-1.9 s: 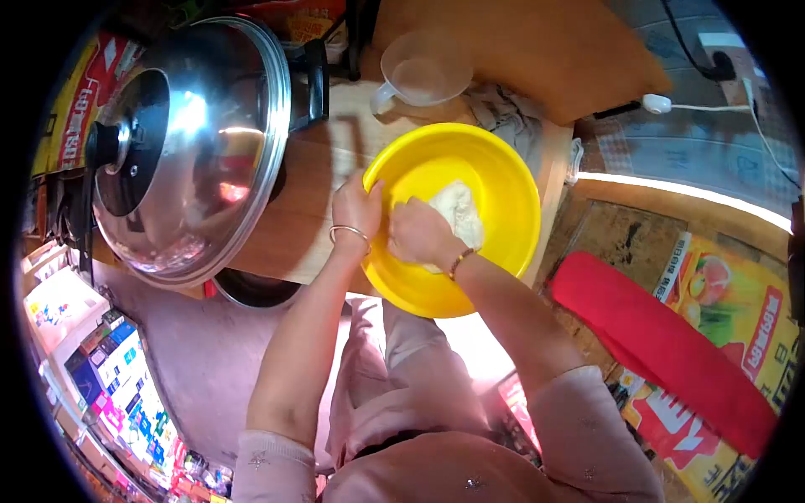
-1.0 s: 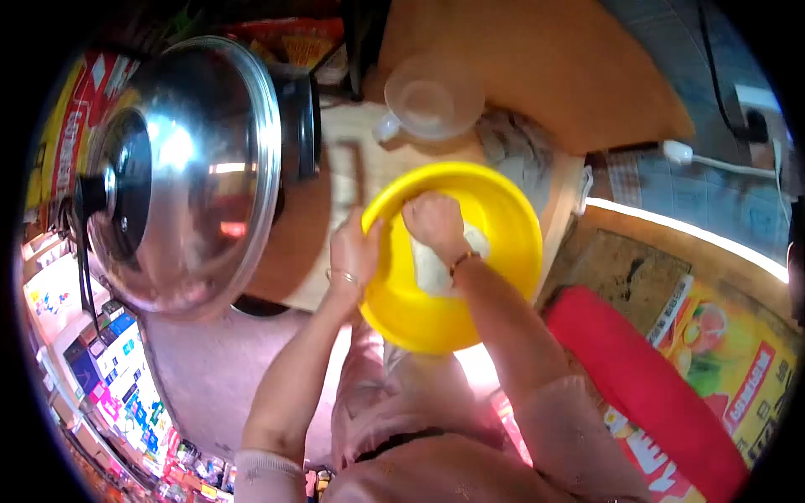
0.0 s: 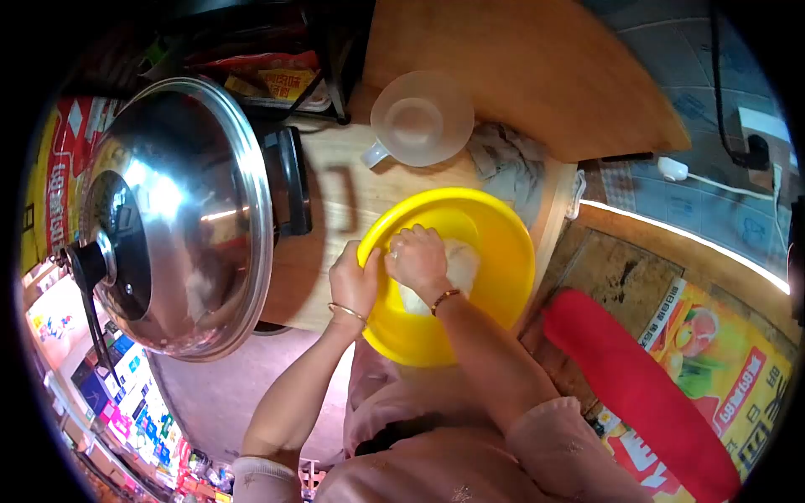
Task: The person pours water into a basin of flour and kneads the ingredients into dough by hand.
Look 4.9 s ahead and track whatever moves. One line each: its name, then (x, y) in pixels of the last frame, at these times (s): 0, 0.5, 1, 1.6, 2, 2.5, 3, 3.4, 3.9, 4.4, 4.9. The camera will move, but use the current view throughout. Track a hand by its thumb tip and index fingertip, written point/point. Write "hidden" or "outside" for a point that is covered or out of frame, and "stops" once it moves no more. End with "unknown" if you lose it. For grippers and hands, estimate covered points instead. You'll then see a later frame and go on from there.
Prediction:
lump of white dough: (439, 275) (441, 305) (454, 294) (442, 280) (443, 303) (433, 278) (448, 308) (434, 286) (437, 281) (457, 301) (444, 284)
right hand: (394, 252)/(401, 251) (399, 278)/(411, 273) (409, 306)/(416, 295) (383, 274)/(391, 273) (404, 268)/(412, 254) (391, 242)/(399, 241) (417, 320)/(423, 303) (401, 269)/(410, 264) (387, 253)/(398, 250) (418, 321)/(425, 303) (397, 273)/(408, 271)

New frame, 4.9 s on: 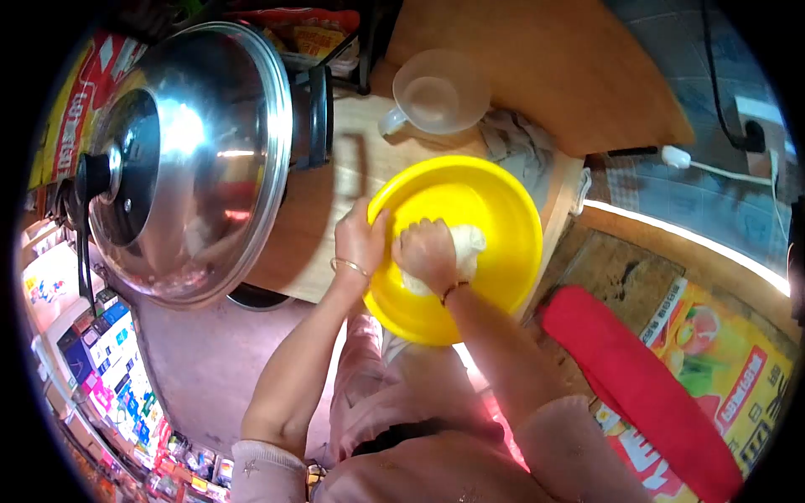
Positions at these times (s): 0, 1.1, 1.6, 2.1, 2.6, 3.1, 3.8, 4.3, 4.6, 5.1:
left hand: (386, 209)/(375, 207) (387, 211)/(378, 211) (386, 209)/(373, 210) (366, 237)/(360, 235) (378, 272)/(340, 249) (417, 304)/(430, 310) (442, 300)/(443, 307) (451, 314)/(453, 298) (447, 303)/(445, 279) (428, 272)/(427, 262)
right hand: (399, 241)/(410, 241) (415, 208)/(422, 210) (417, 230)/(434, 227) (402, 258)/(410, 250) (392, 241)/(409, 203) (411, 327)/(392, 313) (429, 341)/(446, 306) (436, 338)/(449, 302) (435, 334)/(447, 294) (517, 290)/(462, 279)

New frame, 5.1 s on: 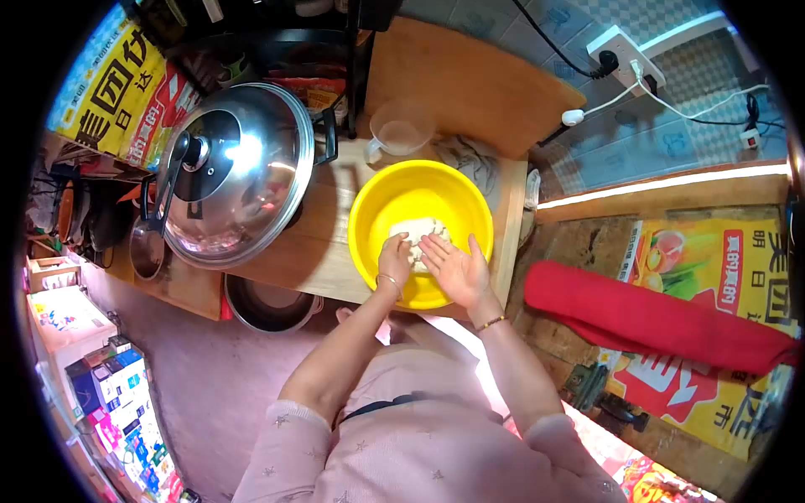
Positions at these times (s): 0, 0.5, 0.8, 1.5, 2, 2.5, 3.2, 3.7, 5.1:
left hand: (408, 244)/(408, 240) (429, 247)/(430, 233) (441, 284)/(441, 276) (408, 228)/(433, 231) (431, 249)/(433, 248) (358, 276)/(377, 291) (364, 224)/(348, 211) (359, 213)/(354, 209) (357, 210)/(351, 206)
right hand: (471, 234)/(430, 236) (470, 238)/(419, 248) (416, 292)/(407, 280) (411, 251)/(406, 239) (417, 211)/(415, 205) (398, 119)/(394, 121) (410, 237)/(414, 245) (397, 219)/(400, 215) (383, 248)/(390, 243)

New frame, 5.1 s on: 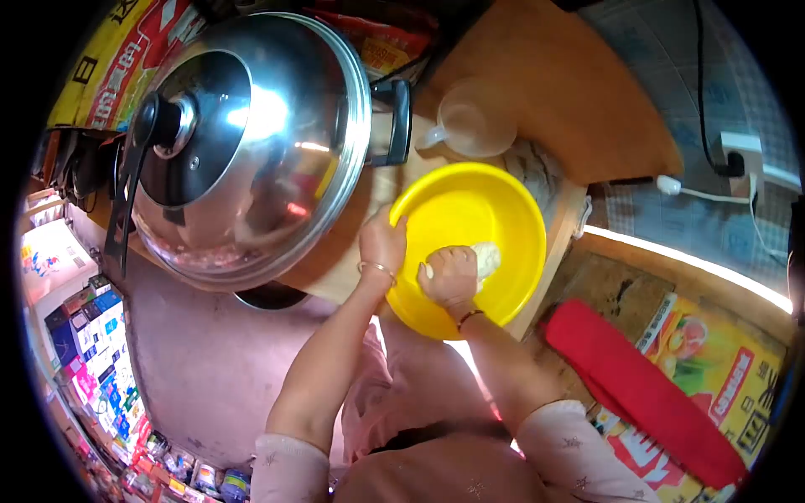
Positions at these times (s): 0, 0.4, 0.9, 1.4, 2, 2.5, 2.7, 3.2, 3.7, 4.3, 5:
lump of white dough: (464, 264) (459, 245) (465, 270) (457, 246) (480, 281) (465, 250) (466, 246) (461, 271) (454, 249) (435, 226) (433, 273)
right hand: (423, 268)/(433, 262) (405, 228)/(413, 234) (430, 247)/(433, 239) (412, 211)/(419, 214) (438, 302)/(445, 286) (410, 240)/(416, 238) (403, 231)/(410, 230) (433, 250)/(439, 232) (428, 223)/(436, 224) (420, 199)/(431, 190) (399, 274)/(404, 261)

